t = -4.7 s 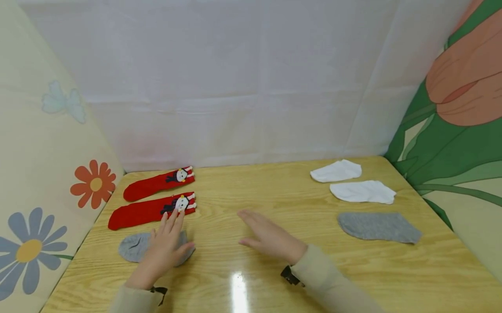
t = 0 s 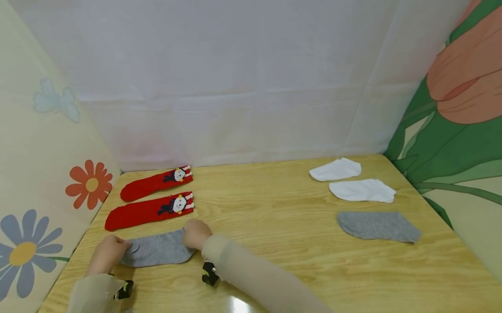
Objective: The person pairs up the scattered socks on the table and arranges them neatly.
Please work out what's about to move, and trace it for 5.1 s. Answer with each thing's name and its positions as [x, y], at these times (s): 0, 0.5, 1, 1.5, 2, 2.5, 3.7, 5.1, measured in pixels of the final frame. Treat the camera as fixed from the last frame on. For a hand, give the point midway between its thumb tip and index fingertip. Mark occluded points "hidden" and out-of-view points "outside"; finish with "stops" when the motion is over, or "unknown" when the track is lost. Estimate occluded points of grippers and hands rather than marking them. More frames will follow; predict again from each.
gray ankle sock: hidden [168, 244] [179, 241] [190, 238] [199, 235] [210, 229] [228, 222] [245, 210]

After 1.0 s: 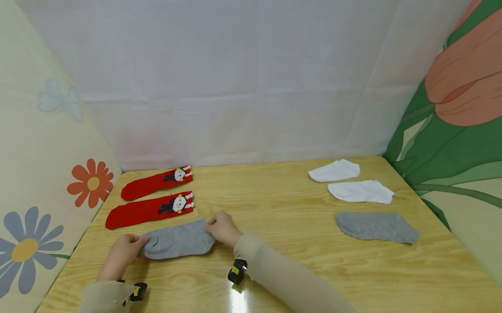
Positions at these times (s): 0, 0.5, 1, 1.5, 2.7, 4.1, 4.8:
gray ankle sock: [179, 240] [189, 237] [198, 234] [209, 228] [227, 222] [244, 210] [249, 203]
right hand: [207, 233] [217, 227] [226, 222] [238, 216] [256, 211] [276, 201] [281, 196]

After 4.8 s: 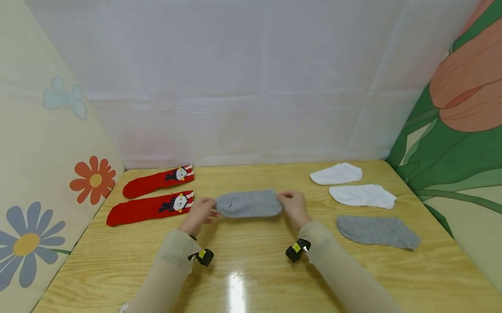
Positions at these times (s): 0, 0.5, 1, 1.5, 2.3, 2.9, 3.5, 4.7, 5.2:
gray ankle sock: [249, 204] [252, 201] [255, 199] [256, 199] [259, 201] stops
left hand: [218, 204] [221, 198] [225, 198] [228, 196] [226, 201] [223, 205] [230, 210] [246, 217] [252, 220]
right hand: [281, 198] [284, 195] [289, 195] [291, 195] [296, 197] [304, 199] [310, 202] [328, 207] [335, 209]

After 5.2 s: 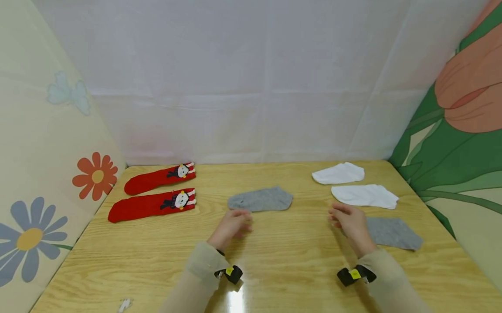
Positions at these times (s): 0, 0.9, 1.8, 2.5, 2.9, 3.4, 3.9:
left hand: [253, 218] [261, 220] [269, 222] [275, 225] [280, 226] [285, 228] [291, 229]
right hand: [336, 209] [351, 213] [365, 217] [374, 219] [380, 219] [389, 222] [400, 223]

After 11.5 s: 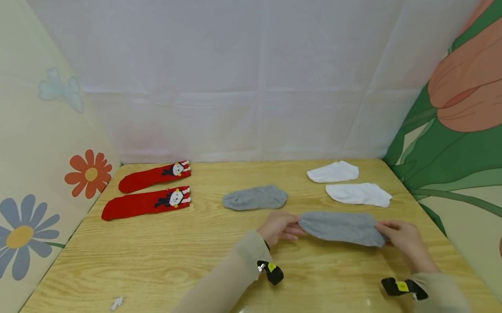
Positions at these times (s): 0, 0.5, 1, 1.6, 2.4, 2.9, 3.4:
gray ankle sock: [341, 228] [332, 225] [323, 224] [314, 220] [301, 216] [293, 213] [287, 211]
left hand: [305, 221] [295, 222] [286, 221] [276, 219] [264, 214] [257, 212] [253, 211]
right hand: [382, 225] [371, 222] [362, 219] [350, 215] [337, 211] [331, 208] [326, 207]

